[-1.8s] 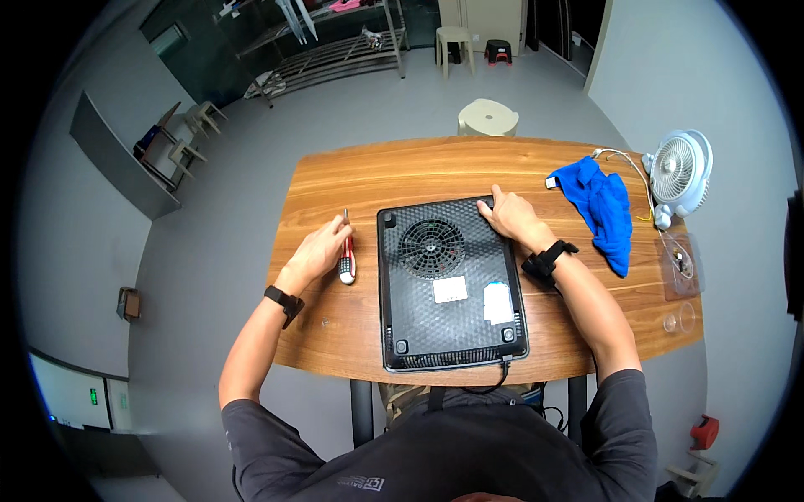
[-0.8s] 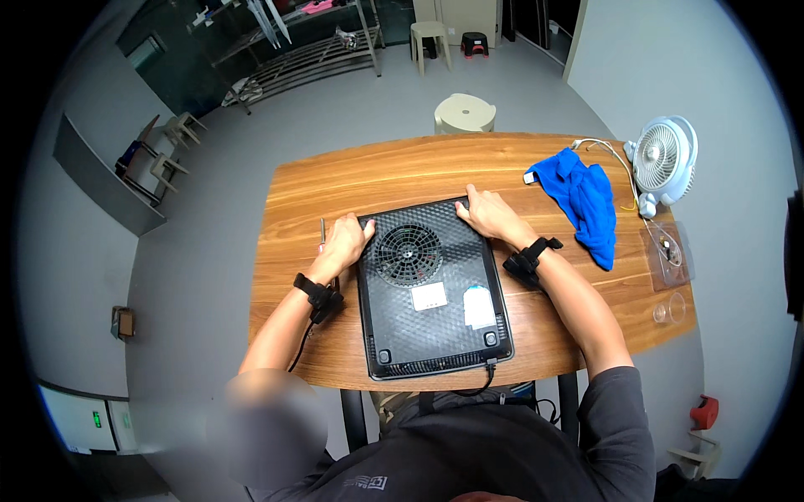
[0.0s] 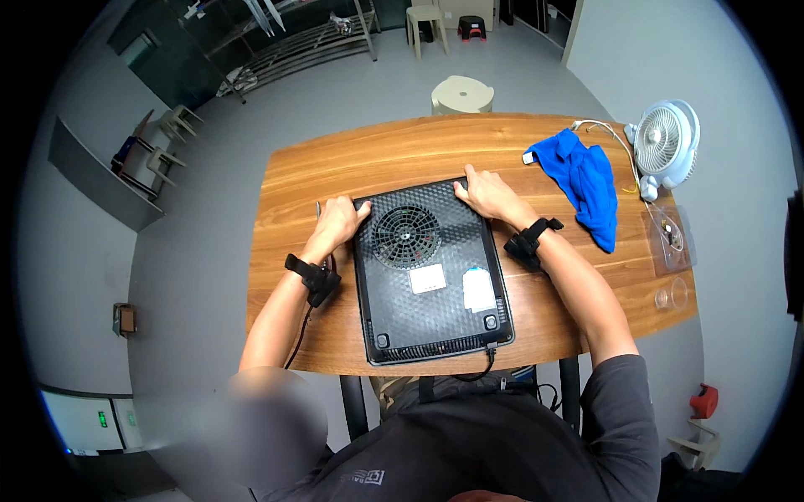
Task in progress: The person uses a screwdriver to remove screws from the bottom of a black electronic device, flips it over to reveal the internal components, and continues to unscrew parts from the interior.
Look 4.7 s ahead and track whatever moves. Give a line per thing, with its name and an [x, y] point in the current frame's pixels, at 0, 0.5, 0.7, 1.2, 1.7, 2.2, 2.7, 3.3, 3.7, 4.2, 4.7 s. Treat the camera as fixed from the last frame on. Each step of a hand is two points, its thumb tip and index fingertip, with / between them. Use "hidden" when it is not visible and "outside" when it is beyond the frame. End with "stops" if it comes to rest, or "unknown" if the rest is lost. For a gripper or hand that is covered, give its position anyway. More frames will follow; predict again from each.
left hand: [369, 203]/[350, 210] [369, 200]/[341, 213] [367, 201]/[341, 217] [366, 199]/[344, 227] [369, 201]/[346, 218] [362, 183]/[342, 204] [348, 187]/[354, 192] [351, 192]/[359, 191] stops
right hand: [453, 184]/[471, 177] [447, 186]/[470, 172] [447, 186]/[470, 173] [448, 186]/[478, 174] [452, 187]/[478, 183] [460, 183]/[486, 182] [463, 183]/[484, 177] [462, 184]/[483, 178] [464, 188]/[482, 177] [465, 190]/[481, 176] [468, 193]/[482, 177]

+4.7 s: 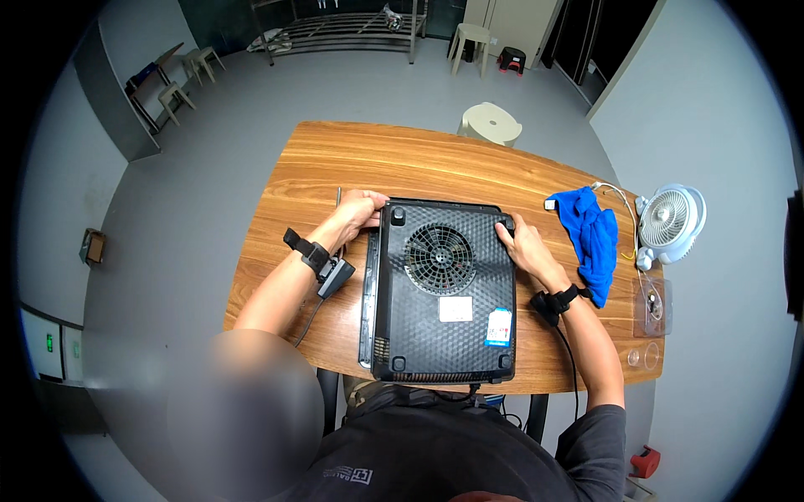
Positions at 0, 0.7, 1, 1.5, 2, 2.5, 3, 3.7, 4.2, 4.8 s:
left hand: [382, 199]/[389, 200] [386, 200]/[393, 199] [390, 202]/[392, 202] [391, 200]/[390, 205] [328, 232]/[322, 236] [294, 282]/[292, 286] [293, 286]/[292, 284] [307, 262]/[298, 266] [401, 205]/[375, 199] [402, 209]/[384, 203]

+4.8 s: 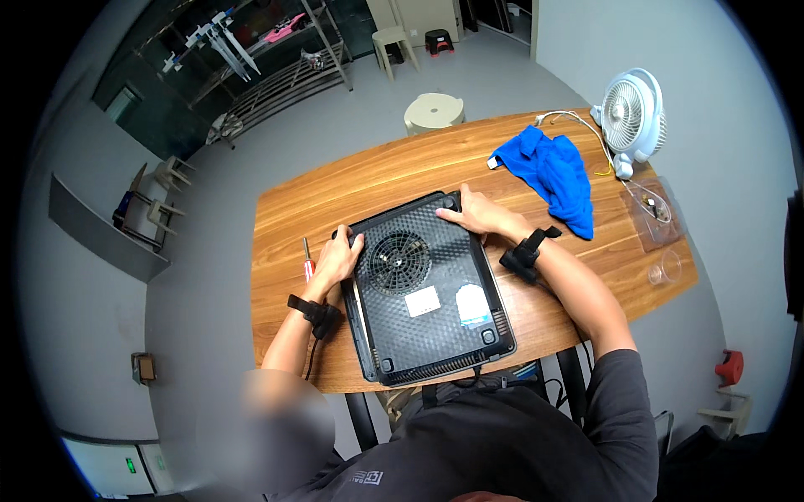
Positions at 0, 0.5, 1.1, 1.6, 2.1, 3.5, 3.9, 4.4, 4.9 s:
black induction cooker body: [425, 289] [425, 280] [402, 283] [317, 299] [315, 308] [405, 278] stops
left hand: [360, 235]/[347, 235] [357, 233]/[355, 236] [343, 228]/[332, 227] [305, 256]/[288, 226] [262, 289]/[258, 254] [341, 283]/[348, 266] [344, 288]/[346, 276] [342, 285]/[342, 271] [347, 289]/[342, 287]
right hand: [434, 213]/[464, 196] [444, 182]/[447, 183] [401, 187]/[415, 210] [281, 217]/[309, 222] [361, 270]/[395, 279] [454, 229]/[472, 237] [456, 231]/[473, 239] [457, 231]/[471, 239] [458, 234]/[479, 255]

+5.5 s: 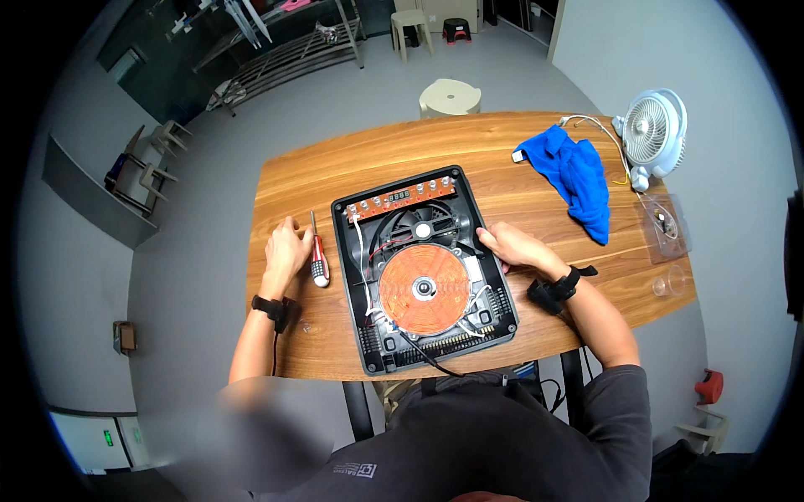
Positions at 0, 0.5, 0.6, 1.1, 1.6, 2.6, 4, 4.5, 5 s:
red and white handled screwdriver: [318, 256] [317, 255] [312, 255] [369, 229] [443, 248] [463, 221] [445, 211] [452, 208] [448, 216]
left hand: [310, 228]/[294, 226] [318, 232]/[303, 222] [311, 229]/[296, 220] [347, 193]/[336, 188] [411, 209]/[430, 221] [464, 233]/[456, 215] [459, 227]/[448, 212] [462, 226]/[456, 212] [460, 225]/[448, 215]
right hand: [475, 228]/[491, 259] [477, 226]/[491, 256] [475, 226]/[490, 256] [473, 222]/[487, 206] [449, 263]/[448, 228] [441, 216]/[464, 199] [423, 202]/[457, 179] [441, 193]/[461, 179] [418, 205]/[457, 189]

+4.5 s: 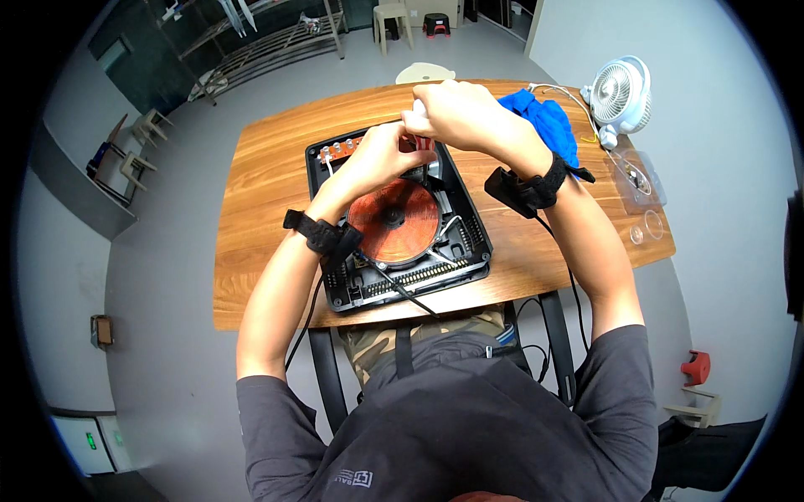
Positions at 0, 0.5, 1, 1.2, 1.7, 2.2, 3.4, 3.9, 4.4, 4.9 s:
red and white handled screwdriver: [418, 125] [410, 133] [394, 128] [392, 134] [401, 122] [400, 122] [414, 126] stops
left hand: [429, 157]/[424, 146] [428, 155]/[416, 149] [410, 149]/[411, 143] [411, 153]/[407, 152] [420, 153]/[412, 144] [424, 157]/[414, 155] [427, 160]/[419, 144] [427, 159]/[415, 144] stops
right hand: [408, 116]/[428, 111] [387, 125]/[424, 118] [388, 120]/[402, 107] [381, 126]/[403, 116] [397, 124]/[406, 102] [396, 132]/[397, 111] [411, 133]/[419, 108] [402, 130]/[421, 108] [405, 126]/[416, 102] [397, 127]/[411, 99]

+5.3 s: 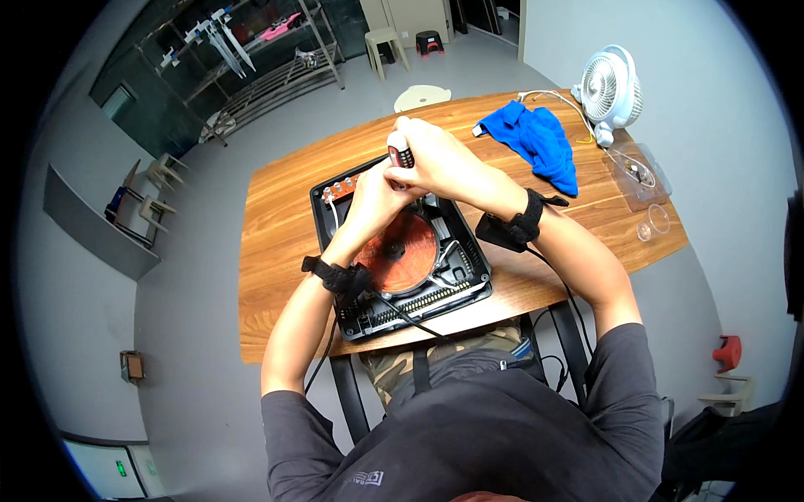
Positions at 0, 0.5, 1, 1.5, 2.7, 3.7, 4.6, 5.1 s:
red and white handled screwdriver: [402, 158] [402, 156] [402, 156] [399, 155] [423, 156] [428, 158] stops
left hand: [421, 189]/[409, 174] [417, 189]/[406, 178] [414, 191]/[407, 178] [411, 191]/[405, 182] [417, 211]/[412, 208] [423, 214]/[421, 202] [418, 210]/[416, 207] [424, 212]/[417, 210]
right hand: [396, 170]/[399, 140] [396, 168]/[402, 137] [391, 170]/[404, 141] [396, 171]/[403, 144] [408, 163]/[417, 138] [411, 167]/[416, 140] [415, 168]/[421, 140] [418, 169]/[421, 139]

